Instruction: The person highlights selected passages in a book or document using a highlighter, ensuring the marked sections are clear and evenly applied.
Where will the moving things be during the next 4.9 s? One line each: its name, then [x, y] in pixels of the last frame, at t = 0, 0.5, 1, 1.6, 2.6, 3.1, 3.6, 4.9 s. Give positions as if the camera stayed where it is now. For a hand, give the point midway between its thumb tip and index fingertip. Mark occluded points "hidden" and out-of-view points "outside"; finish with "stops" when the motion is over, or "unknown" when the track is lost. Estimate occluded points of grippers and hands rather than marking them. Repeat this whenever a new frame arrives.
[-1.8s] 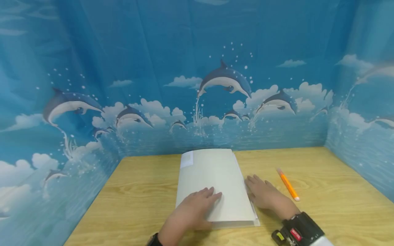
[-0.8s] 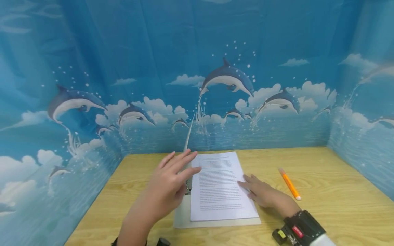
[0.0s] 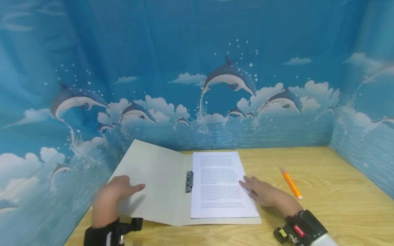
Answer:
pale gray clip folder with printed pages: [187, 186] [193, 185] [202, 182] [205, 179] stops
orange highlighter: [292, 184] [292, 184] [292, 184] [292, 184] [292, 184] [263, 172] [232, 188] [230, 193]
translucent highlighter cap: [283, 170] [283, 170] [283, 170] [283, 170] [284, 169] [252, 166] [222, 189] hidden
left hand: [135, 185] [148, 196] [161, 202] [164, 203] [168, 186] [202, 172] [225, 194] [224, 200]
right hand: [243, 187] [246, 189] [252, 187] [256, 186] [290, 181] [262, 177] [230, 191] [228, 197]

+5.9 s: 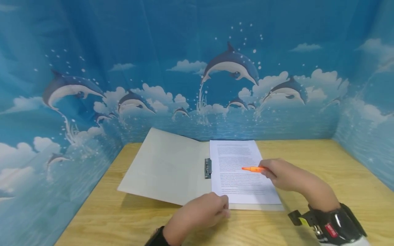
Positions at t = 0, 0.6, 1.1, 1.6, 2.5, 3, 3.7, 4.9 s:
orange highlighter: [257, 169] [258, 169] [255, 165] [251, 149] [230, 148] [228, 157] stops
left hand: [227, 215] [233, 232] [221, 195] [216, 187] [216, 195] stops
right hand: [261, 175] [261, 175] [258, 171] [247, 150] [224, 148] [226, 156] stops

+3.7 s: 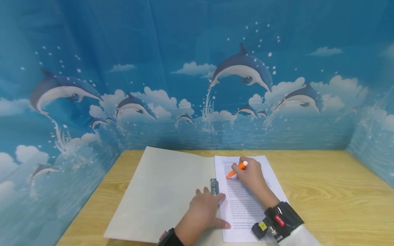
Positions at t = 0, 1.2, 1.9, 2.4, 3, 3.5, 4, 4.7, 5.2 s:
orange highlighter: [237, 170] [237, 171] [242, 170] [245, 170] [253, 169] [263, 169] [270, 169] [259, 161] [234, 169]
right hand: [236, 169] [236, 171] [240, 169] [244, 168] [252, 168] [262, 168] [268, 167] [257, 161] [233, 167]

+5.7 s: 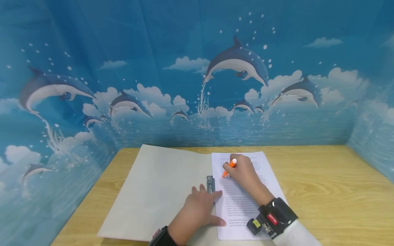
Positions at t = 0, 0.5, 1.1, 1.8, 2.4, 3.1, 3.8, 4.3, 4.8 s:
orange highlighter: [230, 167] [230, 168] [233, 168] [240, 169] [248, 169] [256, 169] [266, 168] [270, 169] [260, 162]
right hand: [229, 167] [229, 168] [233, 167] [240, 167] [247, 167] [256, 167] [265, 167] [269, 167] [258, 162]

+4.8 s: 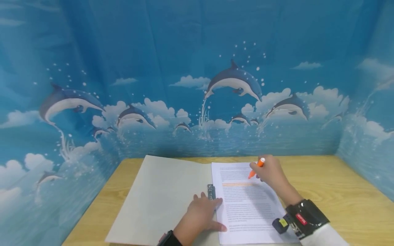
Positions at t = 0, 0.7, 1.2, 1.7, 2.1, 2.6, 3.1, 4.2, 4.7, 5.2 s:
orange highlighter: [257, 168] [229, 177] [229, 177] [230, 178] [232, 178] [238, 177] [245, 177] [261, 177] [268, 176] [268, 176]
right hand: [254, 168] [226, 176] [227, 177] [229, 177] [231, 177] [237, 176] [244, 176] [259, 175] [267, 175] [267, 175]

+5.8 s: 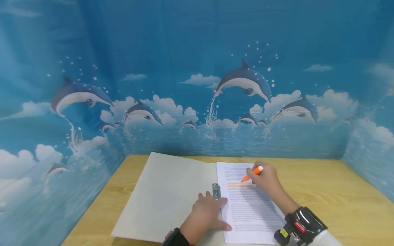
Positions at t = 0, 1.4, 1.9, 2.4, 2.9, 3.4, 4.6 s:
orange highlighter: [252, 174] [236, 178] [235, 178] [237, 178] [244, 178] [251, 178] [271, 179]
right hand: [249, 173] [233, 179] [233, 180] [235, 179] [242, 179] [249, 180] [268, 180]

